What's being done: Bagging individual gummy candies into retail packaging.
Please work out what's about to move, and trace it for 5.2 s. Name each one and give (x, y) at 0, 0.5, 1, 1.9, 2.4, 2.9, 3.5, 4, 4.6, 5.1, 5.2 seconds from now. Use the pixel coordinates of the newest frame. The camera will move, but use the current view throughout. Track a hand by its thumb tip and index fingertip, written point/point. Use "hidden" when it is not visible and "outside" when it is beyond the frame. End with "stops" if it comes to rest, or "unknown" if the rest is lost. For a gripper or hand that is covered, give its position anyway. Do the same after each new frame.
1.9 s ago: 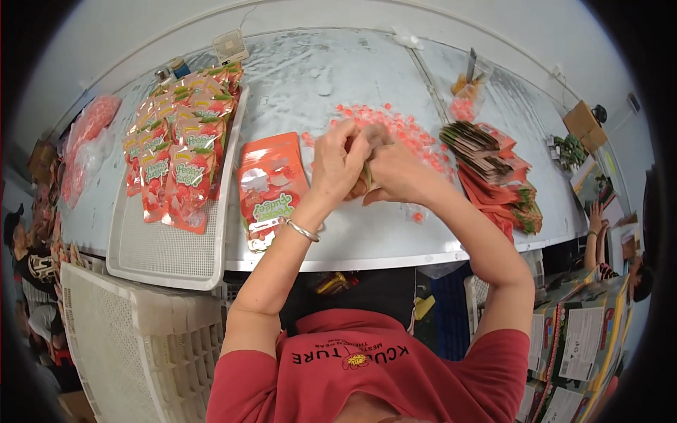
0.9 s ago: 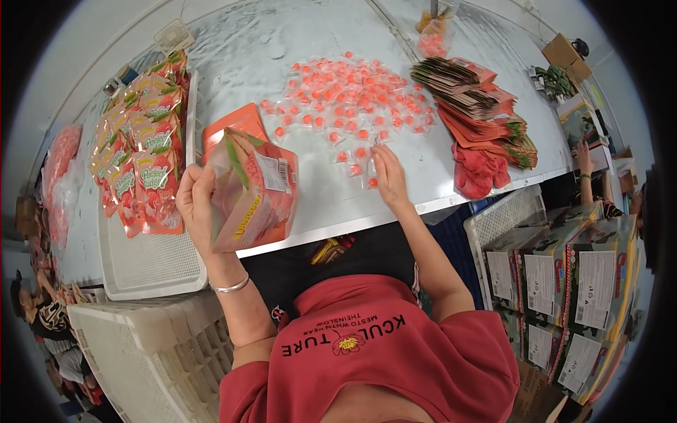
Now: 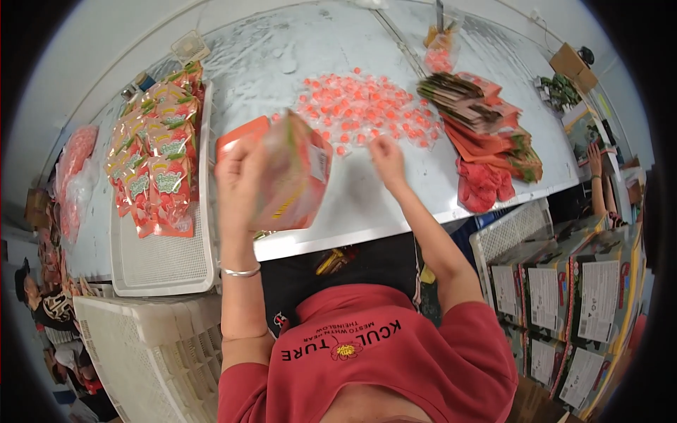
orange Peeled Fudge pouch: (286, 178) (320, 178) (309, 149) (276, 185) (256, 210) (258, 210) (272, 194) (339, 165) (327, 173) (318, 175) (309, 176)
handful of wrapped pink gummies: (379, 150) (322, 142) hidden hidden hidden hidden hidden hidden hidden hidden hidden
handful of wrapped pink gummies: hidden hidden hidden (356, 170) (359, 168) (360, 167) (355, 162) (335, 106) hidden hidden hidden
left hand: (262, 144)/(261, 164) (308, 122)/(315, 132) (292, 109)/(290, 121) unknown
right hand: (364, 149)/(366, 147) (308, 153)/(318, 133) (323, 186)/(327, 149) (378, 137)/(374, 125) (387, 142)/(378, 136) (378, 145)/(381, 139) (343, 165)/(346, 159) (327, 103)/(329, 97) (345, 189)/(343, 172) (340, 166)/(336, 150) (338, 157)/(331, 145)

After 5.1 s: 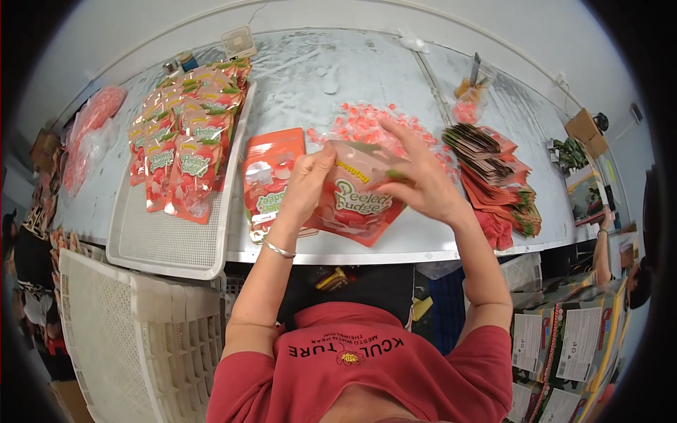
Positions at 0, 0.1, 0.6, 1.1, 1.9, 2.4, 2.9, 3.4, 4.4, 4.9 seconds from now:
orange Peeled Fudge pouch: (358, 192) (349, 192) (340, 205) (340, 204) (146, 186) (190, 157) (198, 160) stops
orange Peeled Fudge pouch: (272, 178) (272, 178) (272, 178) (272, 178) (272, 178) (272, 178) (272, 178) (280, 183) (288, 188) (299, 195)
handful of wrapped pink gummies: hidden hidden hidden hidden hidden hidden hidden (376, 183) (376, 183) (379, 198)
left hand: (328, 147)/(348, 164) (317, 152)/(341, 166) (333, 175)/(337, 167) (327, 179)/(328, 173) (164, 190)/(122, 194) (213, 187)/(168, 171) (201, 167)/(170, 164) (281, 232)/(283, 224) (290, 179)/(283, 186) (291, 179)/(282, 189)
right hand: (380, 189)/(378, 175) (377, 181)/(373, 169) (361, 184)/(360, 179) (356, 187)/(361, 180) (185, 137)/(185, 134) (239, 178)/(241, 151) (359, 167)/(365, 151) (389, 185)/(391, 176) (324, 209)/(326, 201) (378, 196)/(381, 183)

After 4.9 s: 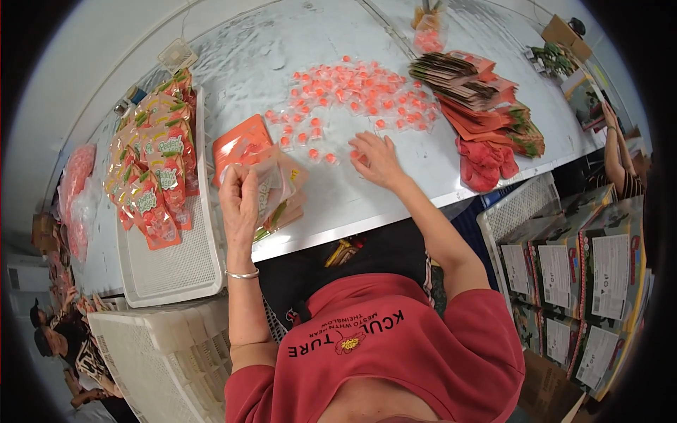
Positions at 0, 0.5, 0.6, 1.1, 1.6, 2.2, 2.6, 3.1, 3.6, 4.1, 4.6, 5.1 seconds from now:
orange Peeled Fudge pouch: (267, 185) (253, 184) (250, 186) (336, 157) (283, 138) (284, 129) (283, 131) (249, 129) (241, 143) (221, 193) (230, 195) (231, 190)
handful of wrapped pink gummies: (360, 157) (362, 155) (366, 155) (381, 103) (325, 112) (284, 121) hidden hidden hidden hidden hidden hidden
left hand: (252, 173)/(247, 187) (238, 168)/(234, 185) (235, 169)/(231, 185) (320, 142)/(315, 151) (306, 116)/(305, 123) (264, 103)/(264, 117) (261, 97)/(262, 110) (224, 99)/(228, 109) (212, 119)/(217, 133) (177, 183)/(182, 193) (176, 186)/(178, 197) (181, 172)/(186, 185)
right hand: (359, 155)/(358, 141) (350, 162)/(349, 146) (353, 164)/(353, 154) (384, 68)/(368, 73) (325, 134)/(318, 120) (260, 91)/(268, 83) (304, 158)/(300, 129) (261, 149)/(244, 122) (264, 151)/(264, 144) (324, 158)/(320, 145) (314, 157)/(306, 150) (351, 158)/(353, 132)

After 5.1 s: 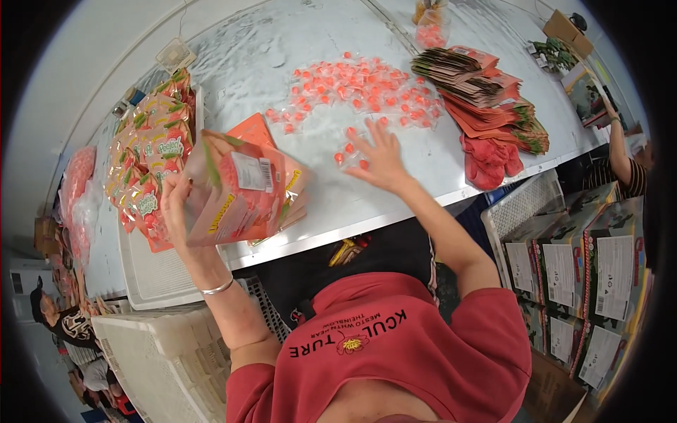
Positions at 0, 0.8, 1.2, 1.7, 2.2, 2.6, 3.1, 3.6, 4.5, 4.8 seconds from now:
orange Peeled Fudge pouch: (235, 192) (346, 143) (331, 138) (302, 116) (255, 189) (251, 195) (251, 201) (258, 194) (343, 152) (347, 149)
handful of wrapped pink gummies: (352, 151) (353, 54) hidden hidden hidden hidden hidden hidden hidden hidden
handful of wrapped pink gummies: hidden hidden hidden hidden (370, 143) (362, 159) (362, 159) (362, 159) (366, 103) hidden
left hand: (183, 175)/(189, 188) (320, 103)/(322, 114) (310, 105)/(313, 115) (268, 98)/(271, 112) (207, 173)/(210, 188) (202, 183)/(203, 196) (198, 190)/(200, 203) (206, 180)/(207, 194) (319, 114)/(317, 126) (325, 114)/(322, 126)
right hand: (356, 157)/(358, 131) (340, 43)/(339, 49) (330, 162)/(332, 133) (343, 122)/(326, 108) (350, 155)/(356, 135) (394, 125)/(391, 117) (353, 128)/(355, 123) (400, 130)/(392, 128) (348, 106)/(345, 91) (346, 88)/(346, 87)

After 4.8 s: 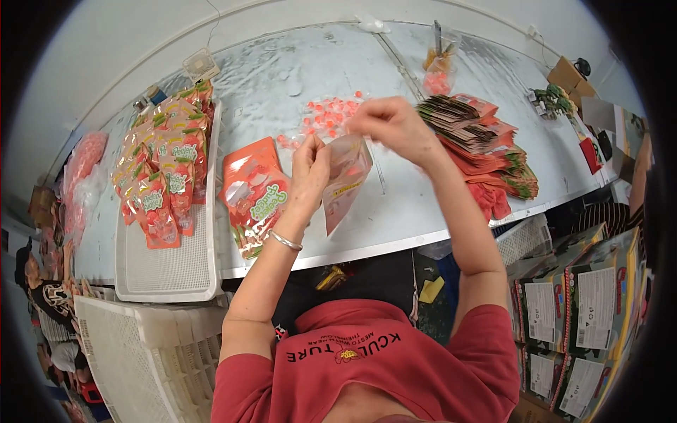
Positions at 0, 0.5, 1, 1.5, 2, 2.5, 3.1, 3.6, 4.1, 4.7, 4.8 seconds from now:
orange Peeled Fudge pouch: (344, 180) (339, 175) (337, 198) (297, 202) (275, 213) (283, 214) (241, 220) (152, 196) (162, 182) (171, 195) (175, 205)
left hand: (329, 146)/(324, 156) (322, 143)/(325, 147) (334, 146)/(345, 171) (286, 159)/(298, 182) (278, 193)/(278, 179) (274, 188)/(277, 180) (226, 197)/(236, 189) (159, 212)/(121, 229) (188, 183)/(145, 187) (204, 193)/(179, 188) (256, 212)/(241, 198)
right hand: (350, 125)/(350, 124) (342, 191)/(347, 178) (367, 228)/(359, 198) (331, 210)/(329, 189) (303, 176)/(304, 161) (296, 186)/(302, 179) (278, 195)/(281, 184) (166, 171)/(162, 163) (273, 205)/(269, 176) (387, 153)/(398, 137) (371, 155)/(382, 140)

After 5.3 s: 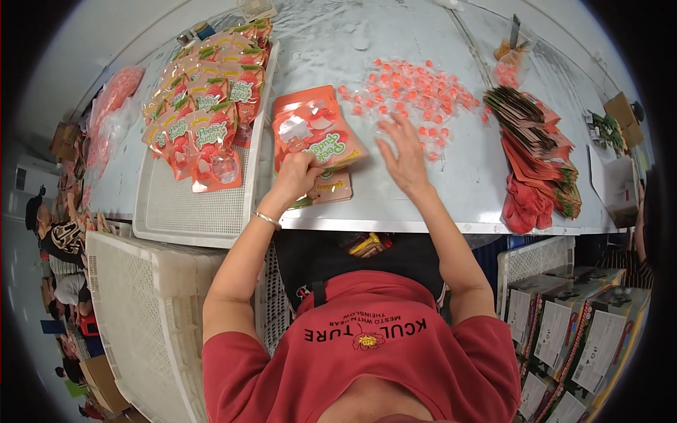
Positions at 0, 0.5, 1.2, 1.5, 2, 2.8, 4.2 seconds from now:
orange Peeled Fudge pouch: (315, 134) (313, 135) (344, 136) (352, 136) (357, 153) (414, 129) (390, 127)
handful of wrapped pink gummies: hidden hidden (430, 139) (430, 163) (431, 160) (428, 81) hidden
left hand: (320, 171)/(316, 168) (317, 144)/(308, 152) (318, 139)/(310, 147) (326, 127)/(322, 134) (320, 134)/(313, 147) (389, 108)/(380, 117) (381, 101)/(375, 113)
right hand: (379, 143)/(382, 124) (338, 165)/(329, 158) (423, 136)/(427, 130) (435, 141)/(437, 127) (401, 169)/(391, 153) (432, 69)/(426, 73) (394, 130)/(396, 108)

